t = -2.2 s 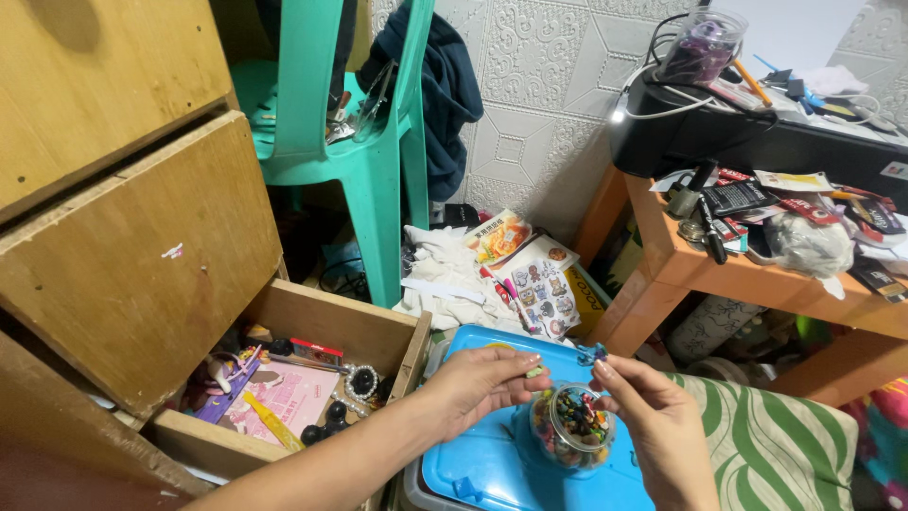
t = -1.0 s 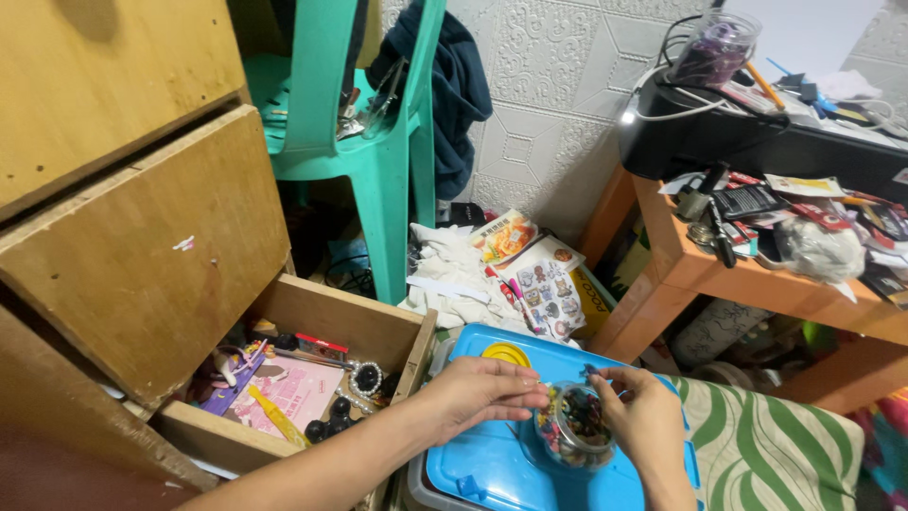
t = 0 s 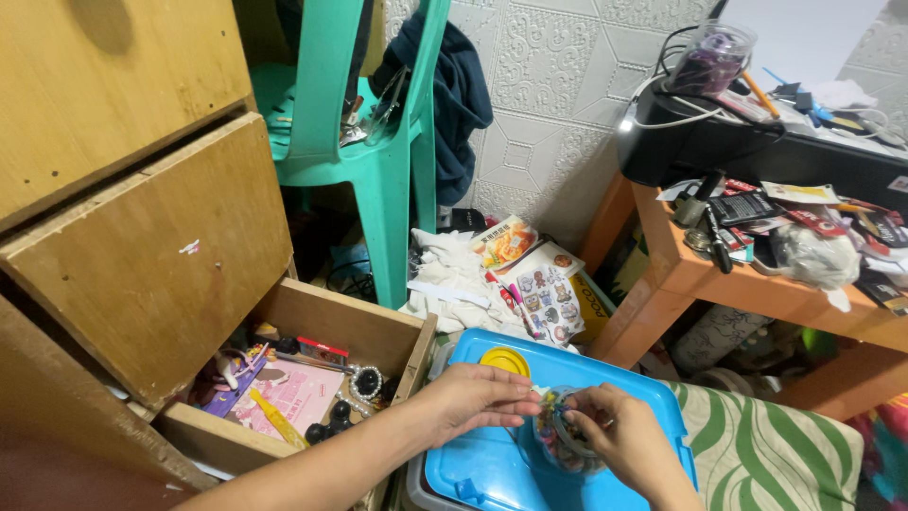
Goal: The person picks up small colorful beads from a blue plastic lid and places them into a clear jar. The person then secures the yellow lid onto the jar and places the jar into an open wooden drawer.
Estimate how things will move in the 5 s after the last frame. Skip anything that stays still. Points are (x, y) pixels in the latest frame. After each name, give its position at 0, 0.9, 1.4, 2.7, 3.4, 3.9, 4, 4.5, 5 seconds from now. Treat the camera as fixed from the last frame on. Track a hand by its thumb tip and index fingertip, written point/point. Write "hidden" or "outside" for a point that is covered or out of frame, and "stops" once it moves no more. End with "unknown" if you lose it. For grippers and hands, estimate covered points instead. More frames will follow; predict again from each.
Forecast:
small pale green bead clip: (539, 392) (577, 388) hidden hidden hidden hidden hidden hidden hidden
dark blue bead clip: hidden hidden hidden hidden (647, 473) (590, 409) (583, 402) (589, 393) (595, 384)
small yellow bead clip: hidden hidden hidden hidden (646, 464) (583, 397) (581, 393) (584, 387) (588, 381)
left hand: (521, 386)/(529, 387) (574, 391)/(578, 382) (577, 418)/(576, 411) outside/(628, 509) (619, 484)/(625, 474) (580, 410)/(577, 382) (586, 404)/(579, 372) (583, 383)/(580, 373) (586, 386)/(579, 381)
right hand: (571, 418)/(573, 409) (619, 401)/(618, 381) (650, 482)/(655, 469) (635, 510)/(647, 503) (662, 484)/(653, 462) (610, 420)/(603, 398) (596, 416)/(590, 394) (596, 400)/(594, 386) (599, 401)/(600, 386)

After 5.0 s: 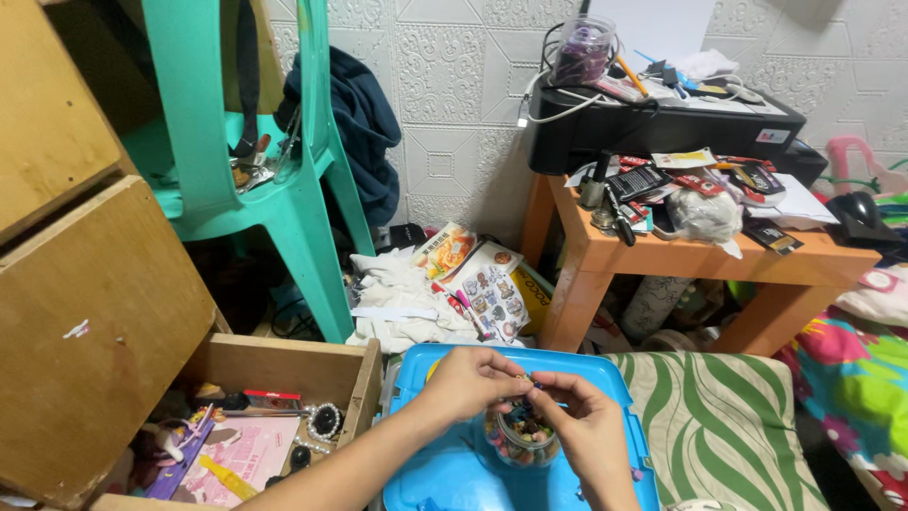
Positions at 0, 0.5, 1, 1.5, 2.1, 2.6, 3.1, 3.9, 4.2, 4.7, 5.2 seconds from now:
dark blue bead clip: (531, 379) (535, 375) (527, 369) (533, 367) (534, 363) (527, 365) (524, 369) (532, 376) (538, 379) (534, 401) hidden
small yellow bead clip: (522, 378) (525, 372) (519, 368) (521, 365) (527, 361) (506, 371) (499, 371) (515, 372) (520, 379) (521, 391) hidden
left hand: (522, 383)/(517, 378) (518, 373)/(516, 370) (510, 370)/(513, 368) (512, 368)/(514, 365) (517, 361)/(523, 353) (492, 366)/(499, 368) (492, 369)/(498, 371) (506, 375)/(510, 373) (511, 378)/(513, 379) (516, 391)/(518, 387) (540, 435)/(542, 424)
right hand: (535, 395)/(536, 379) (540, 389)/(538, 376) (544, 382)/(547, 362) (539, 385)/(537, 368) (548, 373)/(540, 370) (541, 375)/(535, 370) (539, 381)/(533, 375) (548, 384)/(548, 380) (554, 386)/(556, 385) (605, 406)/(606, 399) outside/(608, 498)

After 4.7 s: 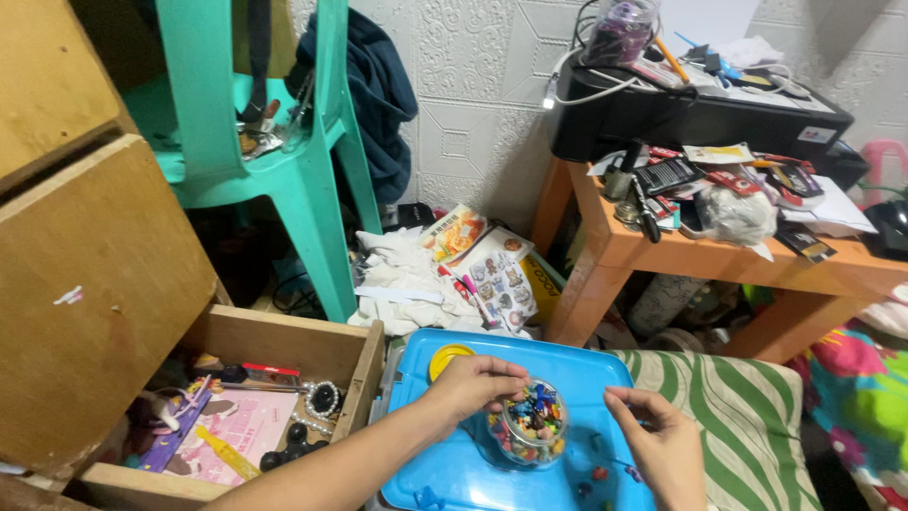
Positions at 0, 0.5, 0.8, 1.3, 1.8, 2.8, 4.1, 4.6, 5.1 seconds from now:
small green bead clip: hidden hidden hidden hidden (571, 378) (530, 367) (542, 382) hidden hidden
left hand: (521, 383)/(523, 379) (545, 431)/(547, 419) (528, 414)/(533, 408) (534, 405)/(544, 397) (551, 381)/(560, 386) (470, 363)/(478, 356) (499, 381)/(510, 370) (532, 409)/(538, 391) (509, 424)/(520, 402)
right hand: (612, 403)/(612, 396) outside/(606, 494) outside/(603, 495) (605, 499)/(610, 488) (570, 387)/(576, 377) (535, 379)/(534, 360) (543, 394)/(544, 375) (588, 449)/(600, 427) (566, 475)/(570, 465)

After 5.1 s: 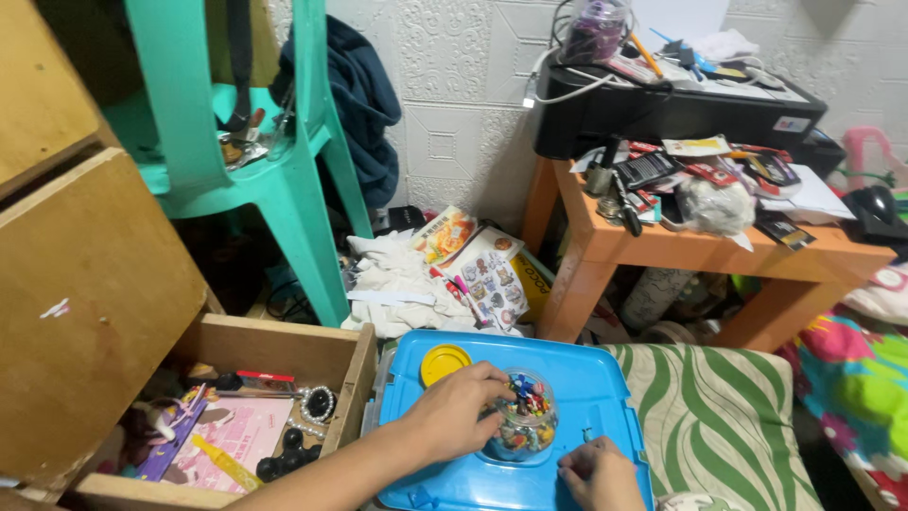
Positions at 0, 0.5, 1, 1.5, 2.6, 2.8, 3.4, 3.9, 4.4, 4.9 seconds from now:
small orange bead clip: hidden hidden hidden hidden (378, 356) (459, 346) (514, 401) stops
small blue bead clip: hidden hidden hidden (285, 383) (314, 371) (377, 363) (506, 385) hidden hidden hidden
left hand: (499, 421)/(510, 399) (401, 375)/(405, 365) (295, 352)/(318, 347) (281, 366)/(299, 358) (297, 351)/(340, 353) (368, 360)/(396, 352) (500, 378)/(504, 370) (527, 411)/(521, 405) (510, 412)/(514, 397) (510, 413)/(513, 399)
right hand: (564, 472)/(567, 463) (504, 369)/(506, 357) (290, 361)/(287, 349) (282, 366)/(281, 356) (395, 364)/(390, 355) (478, 356)/(470, 346) (558, 382)/(558, 371) (608, 452)/(615, 441) (606, 469)/(608, 459) (619, 478)/(617, 464)

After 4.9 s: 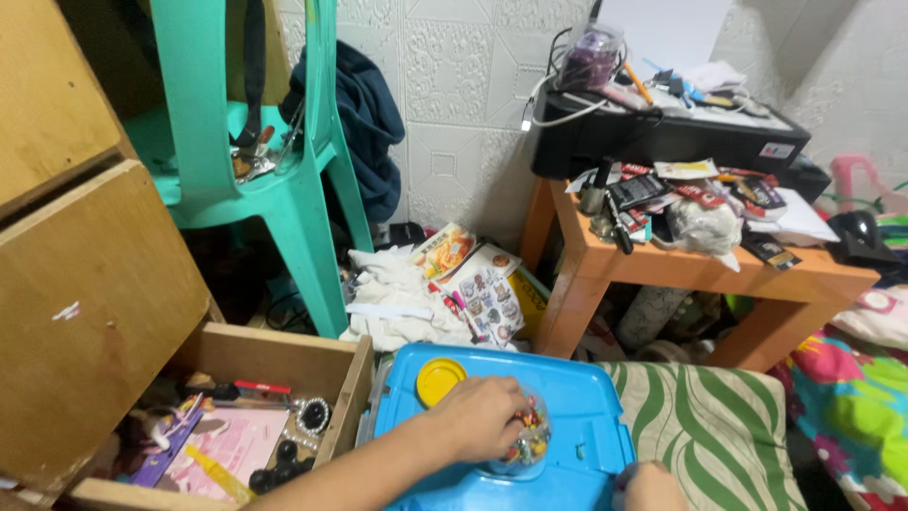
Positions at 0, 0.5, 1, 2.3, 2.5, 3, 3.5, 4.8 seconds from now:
small purple bead clip: hidden hidden (527, 386) (504, 360) (498, 359) (492, 366) (501, 392) hidden
tiny turquoise bead clip: (580, 451) (580, 451) (580, 451) (580, 451) (580, 451) (580, 451) (580, 451) (526, 388)
left hand: (518, 427)/(520, 414) (530, 391)/(530, 400) (519, 386)/(524, 390) (490, 362)/(499, 357) (486, 355)/(499, 358) (484, 354)/(495, 370) (506, 393)/(504, 389) (510, 402)/(519, 381)
right hand: (624, 497)/(622, 483) (549, 415)/(554, 402) (527, 401)/(531, 384) (579, 423)/(577, 411) (578, 426)/(576, 413) (624, 438)/(624, 426) (594, 452)/(601, 445) (541, 403)/(536, 393)

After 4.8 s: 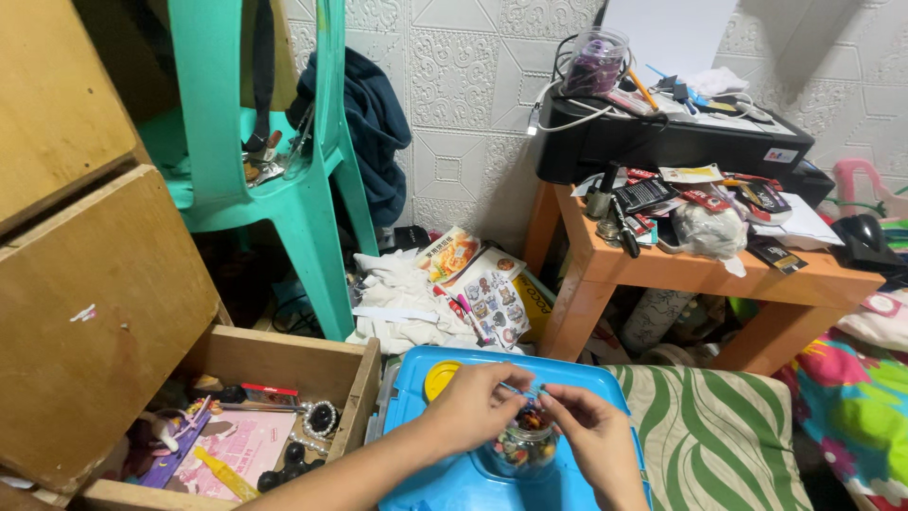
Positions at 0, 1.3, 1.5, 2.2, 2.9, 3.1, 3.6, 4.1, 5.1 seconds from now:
yellow jar lid: (444, 380) (444, 380) (444, 380) (457, 381) (525, 332) (546, 352) (527, 384) (523, 404) (515, 411)
left hand: (520, 402)/(529, 381) (526, 391)/(530, 378) (526, 391)/(530, 378) (463, 416)/(455, 354) (539, 358)/(513, 308) (560, 382)/(532, 321) (537, 451)/(485, 367) (539, 461)/(503, 380) (551, 473)/(499, 387)
right hand: (550, 403)/(545, 394) (542, 401)/(538, 386) (545, 398)/(542, 384) (511, 421)/(537, 380) (550, 351)/(538, 341) (557, 341)/(532, 336) (500, 402)/(516, 353) (502, 433)/(505, 381) (494, 440)/(521, 389)

